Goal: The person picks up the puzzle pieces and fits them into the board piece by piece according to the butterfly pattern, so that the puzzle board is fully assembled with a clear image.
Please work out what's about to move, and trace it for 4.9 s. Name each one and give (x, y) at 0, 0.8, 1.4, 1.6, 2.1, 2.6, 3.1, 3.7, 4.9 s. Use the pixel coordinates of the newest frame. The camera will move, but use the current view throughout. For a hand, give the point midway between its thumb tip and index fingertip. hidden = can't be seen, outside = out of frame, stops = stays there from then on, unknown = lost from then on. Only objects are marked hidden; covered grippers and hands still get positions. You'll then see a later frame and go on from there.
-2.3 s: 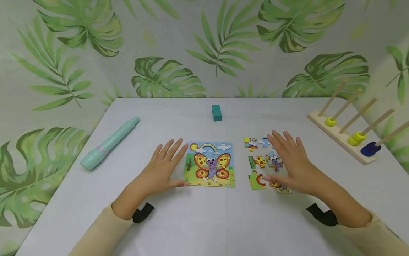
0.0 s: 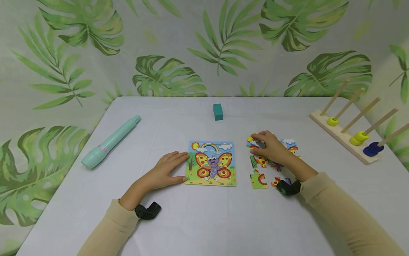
sun corner puzzle piece: (253, 142) (228, 135) (200, 144) (199, 147) stops
right hand: (253, 143) (227, 136) (201, 144) (201, 148) (201, 151) (202, 149) (201, 149) (210, 140) (268, 135)

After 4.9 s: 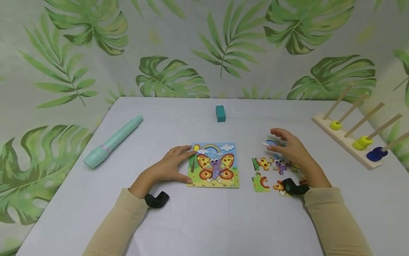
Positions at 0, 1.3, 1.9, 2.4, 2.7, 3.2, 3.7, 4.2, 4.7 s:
rainbow puzzle piece: (272, 144) (262, 133) (213, 140) (211, 150) (210, 150) (210, 150) (210, 151) (213, 149) (212, 149)
right hand: (270, 138) (259, 132) (211, 140) (211, 150) (211, 150) (209, 150) (210, 150) (215, 150) (215, 150)

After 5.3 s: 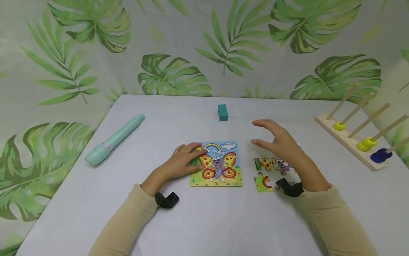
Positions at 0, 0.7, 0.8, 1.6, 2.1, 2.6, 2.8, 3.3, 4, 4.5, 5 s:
cloud corner puzzle piece: (295, 148) (295, 148) (295, 148) (296, 148) (299, 140) (256, 141) (234, 146) (229, 149) stops
right hand: (254, 132) (299, 139) (299, 141) (298, 147) (297, 139) (256, 143) (235, 147) (228, 150) stops

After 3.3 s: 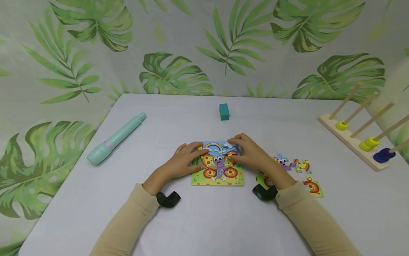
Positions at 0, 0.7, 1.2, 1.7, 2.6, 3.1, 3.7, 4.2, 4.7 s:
right hand: (229, 149) (229, 150) (229, 151) (229, 151) (229, 151) (231, 148) (263, 152) (267, 161) (267, 163)

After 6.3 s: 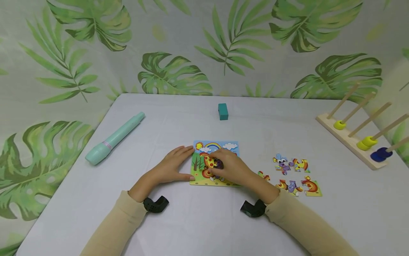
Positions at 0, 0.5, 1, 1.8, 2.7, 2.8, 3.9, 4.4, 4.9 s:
right hand: (211, 162) (207, 162) (206, 161) (207, 160) (235, 149) (246, 149) (281, 162) (282, 163) (280, 158)

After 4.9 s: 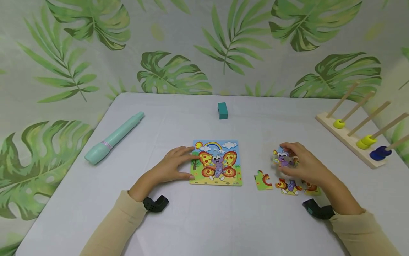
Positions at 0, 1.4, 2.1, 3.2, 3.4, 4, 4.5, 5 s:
purple butterfly face puzzle piece: (283, 157) (218, 160) stops
left hand: (200, 167) (200, 167) (210, 171) (200, 165) (200, 166) unknown
right hand: (280, 157) (216, 160) (215, 160) (217, 160) (218, 158) (264, 152) (294, 156) (298, 160)

